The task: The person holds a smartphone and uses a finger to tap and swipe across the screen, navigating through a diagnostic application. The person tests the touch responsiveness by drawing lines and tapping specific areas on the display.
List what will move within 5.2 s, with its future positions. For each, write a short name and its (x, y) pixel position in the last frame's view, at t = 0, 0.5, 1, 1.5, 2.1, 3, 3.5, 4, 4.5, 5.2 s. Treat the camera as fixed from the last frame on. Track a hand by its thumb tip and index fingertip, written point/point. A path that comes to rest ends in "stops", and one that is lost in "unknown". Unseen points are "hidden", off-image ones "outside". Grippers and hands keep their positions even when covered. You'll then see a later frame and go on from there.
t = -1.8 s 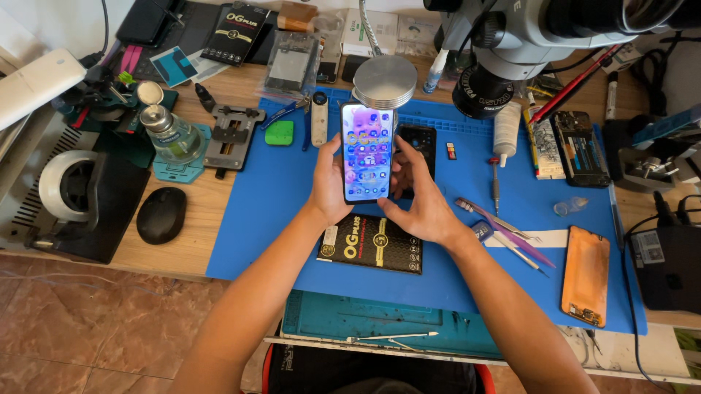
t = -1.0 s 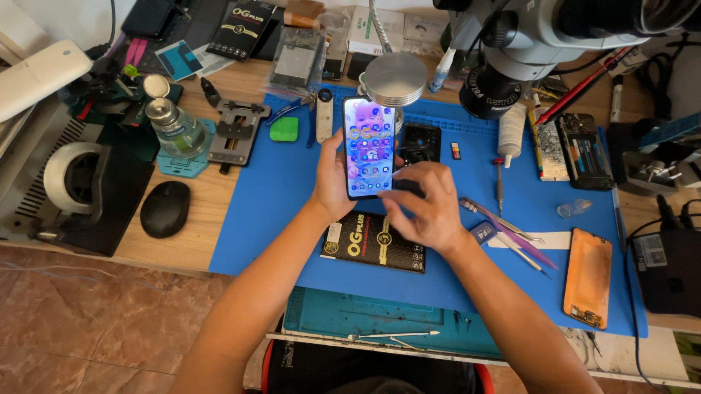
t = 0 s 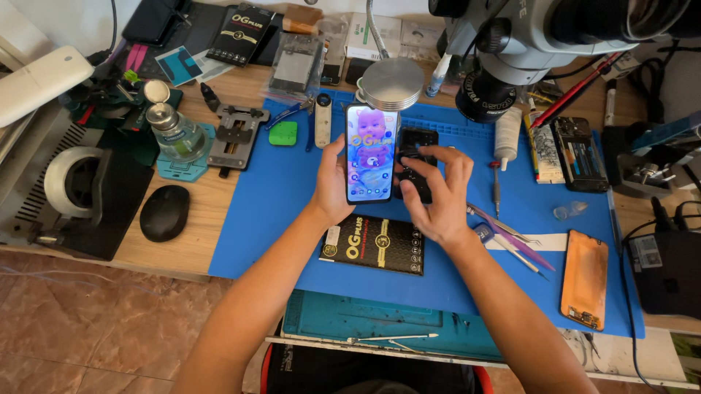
smartphone with lit screen: (371, 153) (371, 153) (369, 153) (377, 157) (377, 156) (376, 157) (381, 161) (383, 162) (383, 156) (391, 153)
left hand: (345, 137)/(385, 142) (344, 141)/(380, 146) (345, 136)/(381, 140) (355, 146)/(388, 149) (353, 144)/(386, 149) (351, 145)/(385, 146) (356, 146)/(389, 151) (358, 147)/(392, 155) (361, 144)/(397, 150) (363, 142)/(406, 160)
right hand: (406, 188)/(405, 166) (390, 198)/(387, 173) (422, 175)/(413, 163) (382, 187)/(401, 155) (385, 187)/(402, 148) (403, 183)/(399, 150) (410, 180)/(401, 162) (409, 179)/(402, 167) (413, 176)/(405, 150) (417, 175)/(414, 148)

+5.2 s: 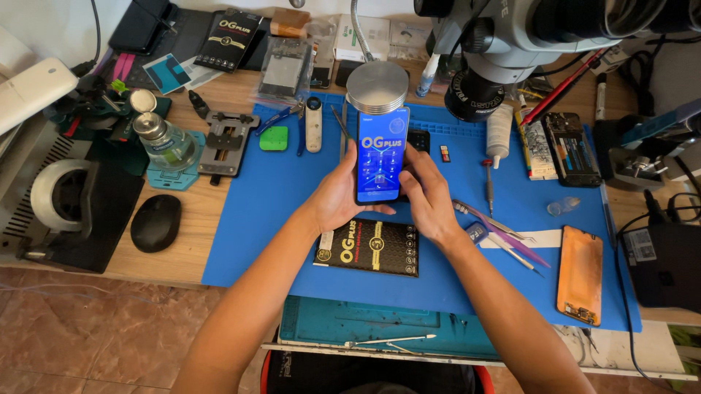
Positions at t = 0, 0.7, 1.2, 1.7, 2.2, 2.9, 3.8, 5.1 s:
smartphone with lit screen: (381, 154) (389, 150) (389, 151) (391, 150) (390, 151) (390, 150) (402, 161) (394, 156)
left hand: (353, 145)/(397, 161) (378, 176)/(390, 154) (387, 177)/(388, 153) (378, 176)/(387, 149) (366, 164)/(395, 156) (363, 153)/(398, 155) (377, 163)/(409, 173) (395, 185)/(404, 172)
right hand: (408, 176)/(404, 149) (404, 180)/(399, 163) (399, 181)/(400, 167) (404, 177)/(400, 165) (409, 175)/(400, 163) (416, 172)/(400, 159) (390, 186)/(401, 142) (405, 177)/(419, 139)

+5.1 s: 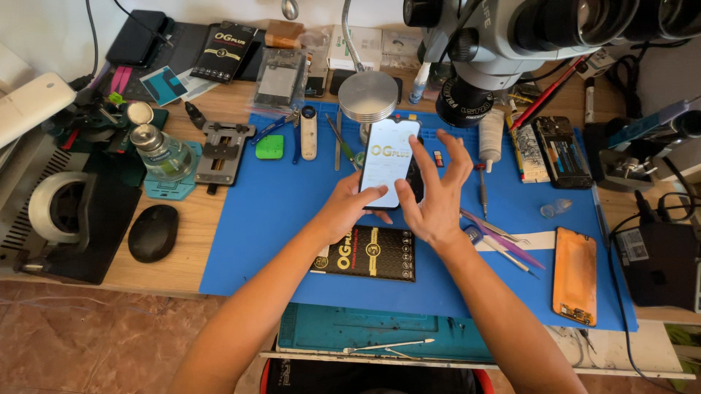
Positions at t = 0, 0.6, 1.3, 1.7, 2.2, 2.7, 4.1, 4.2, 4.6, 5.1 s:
left hand: (389, 191)/(398, 178) (389, 194)/(396, 180) (375, 178)/(387, 168) (380, 178)/(391, 167) (385, 186)/(395, 176) (383, 190)/(394, 178) (379, 177)/(389, 162) (378, 179)/(387, 164) (380, 186)/(390, 170) (378, 184)/(390, 170)
right hand: (398, 184)/(411, 146) (402, 183)/(432, 139) (415, 176)/(408, 152) (412, 177)/(421, 142) (408, 179)/(415, 143) (411, 177)/(425, 138) (416, 176)/(424, 139) (414, 177)/(421, 141) (406, 182)/(409, 148) (408, 181)/(415, 145)

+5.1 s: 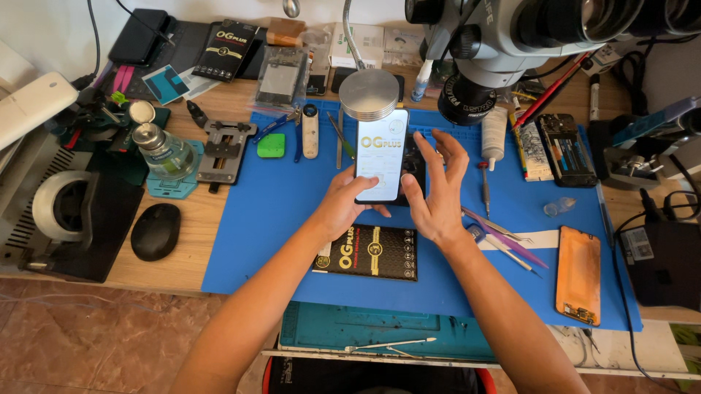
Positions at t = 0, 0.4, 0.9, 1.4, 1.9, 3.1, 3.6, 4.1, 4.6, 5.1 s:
left hand: (379, 183)/(391, 168) (378, 182)/(392, 167) (377, 178)/(392, 164) (354, 157)/(389, 158) (362, 159)/(393, 166) (357, 157)/(391, 161) (356, 156)/(389, 161) (350, 154)/(384, 160) stops
right hand: (409, 179)/(416, 143) (422, 176)/(410, 156) (418, 176)/(401, 161) (415, 176)/(409, 151) (399, 180)/(409, 143) (384, 197)/(379, 172) (387, 196)/(381, 170) (368, 215)/(363, 193) (376, 202)/(373, 172) (370, 209)/(365, 179)

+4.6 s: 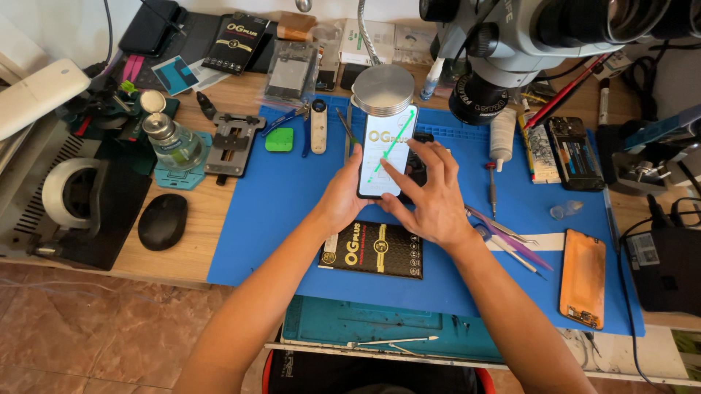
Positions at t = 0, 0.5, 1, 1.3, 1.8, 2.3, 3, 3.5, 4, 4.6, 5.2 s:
smartphone with lit screen: (387, 150) (385, 150) (382, 148) (382, 145) (376, 142) (367, 138) (361, 134) (353, 133) (351, 130) (368, 139) (388, 154)
left hand: (360, 150)/(390, 157) (359, 146)/(391, 155) (359, 144)/(391, 153) (355, 145)/(384, 153) (360, 137)/(374, 141) (344, 143)/(377, 140) (338, 140)/(375, 138) (330, 142)/(366, 132) (328, 139)/(364, 127) (346, 143)/(372, 133) (369, 156)/(395, 145)
right hand: (385, 199)/(383, 169) (379, 206)/(375, 176) (376, 205)/(371, 175) (367, 217)/(365, 190) (364, 223)/(358, 198) (365, 220)/(361, 194) (364, 212)/(361, 189) (379, 201)/(377, 181) (387, 194)/(386, 173) (390, 189)/(392, 159) (406, 179)/(416, 142)

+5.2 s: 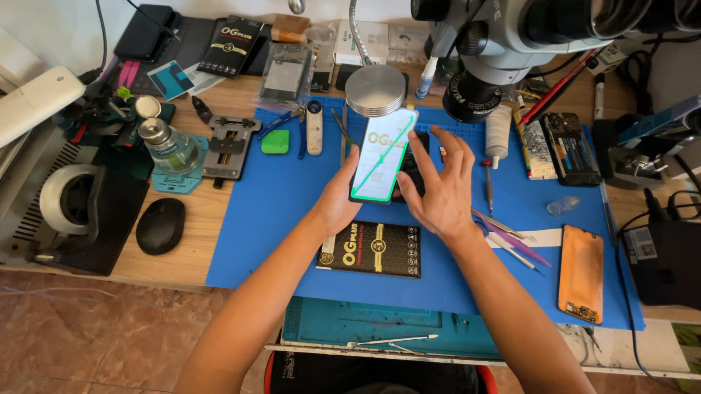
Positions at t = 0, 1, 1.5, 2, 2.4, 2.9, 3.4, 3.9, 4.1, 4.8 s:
smartphone with lit screen: (382, 154) (397, 168) (399, 172) (397, 170) (390, 163) (377, 153) (391, 165) (396, 170) (391, 167) (372, 152)
left hand: (363, 156)/(389, 145) (385, 165)/(405, 166) (388, 169)/(404, 172) (383, 164)/(403, 166) (354, 158)/(390, 163) (338, 144)/(383, 154) (370, 159)/(404, 166) (382, 168)/(405, 168) (376, 163)/(399, 164) (351, 149)/(380, 140)
right hand: (400, 179)/(409, 142) (403, 178)/(413, 141) (402, 179)/(408, 143) (394, 185)/(398, 151) (374, 204)/(370, 172) (357, 227)/(348, 204) (404, 184)/(409, 145) (399, 185)/(404, 146) (391, 192)/(394, 154) (379, 204)/(375, 175)

